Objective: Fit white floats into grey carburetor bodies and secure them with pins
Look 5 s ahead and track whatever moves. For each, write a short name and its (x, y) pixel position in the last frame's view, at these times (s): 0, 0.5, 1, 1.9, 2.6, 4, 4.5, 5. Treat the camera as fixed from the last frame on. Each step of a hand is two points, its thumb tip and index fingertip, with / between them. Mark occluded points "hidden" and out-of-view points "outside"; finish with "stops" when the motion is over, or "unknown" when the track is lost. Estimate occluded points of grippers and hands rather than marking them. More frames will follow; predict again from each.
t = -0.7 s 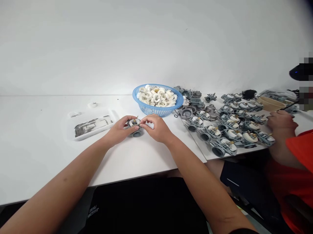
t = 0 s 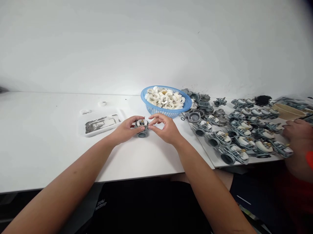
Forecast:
left hand: (146, 127)/(145, 119) (147, 127)/(145, 119) (147, 127)/(145, 119) (146, 128)/(145, 119) (145, 128)/(145, 119) (144, 127)/(146, 118) (145, 133)/(143, 116) (148, 140)/(148, 126)
right hand: (150, 126)/(149, 120) (149, 126)/(149, 121) (148, 127)/(150, 123) (147, 125)/(148, 125) (146, 125)/(147, 125) (139, 132)/(144, 115) (139, 136)/(144, 119) (141, 145)/(146, 128)

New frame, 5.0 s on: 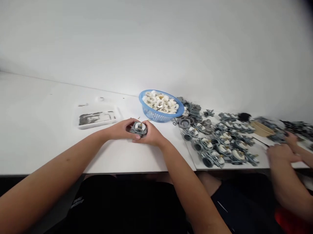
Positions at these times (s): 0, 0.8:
left hand: (140, 137)/(142, 125) (144, 131)/(143, 123)

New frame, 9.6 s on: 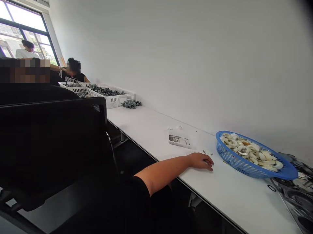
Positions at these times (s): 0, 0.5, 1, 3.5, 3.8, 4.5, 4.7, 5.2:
bare grey carburetor body: hidden hidden hidden (131, 106) (133, 111) (174, 132) (198, 150) (206, 155)
left hand: (215, 171)/(214, 165) (213, 170)/(213, 167) (165, 133)/(161, 126) (130, 107)/(129, 107) (132, 110)/(131, 110) (170, 134)/(167, 132) (196, 149)/(191, 147) (201, 160)/(195, 157)

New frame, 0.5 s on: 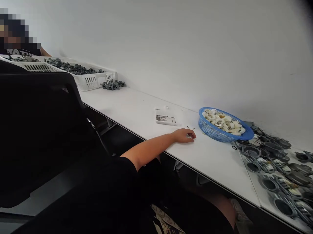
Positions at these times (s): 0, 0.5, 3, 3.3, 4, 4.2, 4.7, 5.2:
bare grey carburetor body: hidden hidden (114, 89) (117, 94) (161, 113) (184, 127) (190, 131) (186, 135)
left hand: (196, 143)/(196, 141) (153, 115)/(149, 108) (113, 90)/(111, 90) (115, 94)/(115, 94) (158, 115)/(154, 114) (182, 127)/(177, 126) (186, 136)/(181, 134) (167, 127)/(165, 122)

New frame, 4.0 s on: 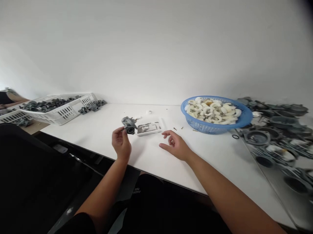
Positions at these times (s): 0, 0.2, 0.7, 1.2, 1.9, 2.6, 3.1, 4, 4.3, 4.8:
bare grey carburetor body: (129, 125) (158, 134) (169, 134) (168, 140) (171, 140) (167, 142) (169, 142) (171, 142) stops
left hand: (123, 130)/(122, 129) (153, 137)/(151, 135) (164, 144)/(160, 141) (144, 138)/(141, 132) (148, 127)/(148, 124) (147, 128)/(146, 128) (147, 128)/(146, 127) (147, 127)/(146, 128) (144, 120)/(144, 121) (125, 118)/(126, 115)
right hand: (160, 144)/(162, 136) (160, 148)/(162, 129) (164, 144)/(169, 129) (164, 150)/(169, 137) (166, 150)/(171, 137) (161, 150)/(170, 141) (165, 150)/(173, 143) (168, 150)/(168, 137) (165, 152)/(169, 135) (165, 145)/(172, 127)

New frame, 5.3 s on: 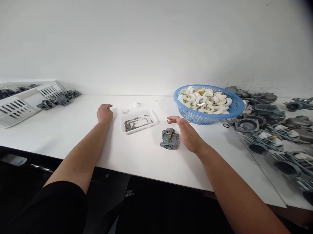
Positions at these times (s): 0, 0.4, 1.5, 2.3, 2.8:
small white cap holding tiny metal parts: (126, 111) (126, 111) (115, 108) (114, 111) (113, 111)
left hand: (108, 109)/(113, 107) (114, 109)/(116, 107) (119, 110)/(114, 107) (118, 112)/(112, 109) (116, 111)/(110, 110)
right hand: (180, 118)/(167, 119) (180, 119)/(167, 119) (178, 120)/(166, 123) stops

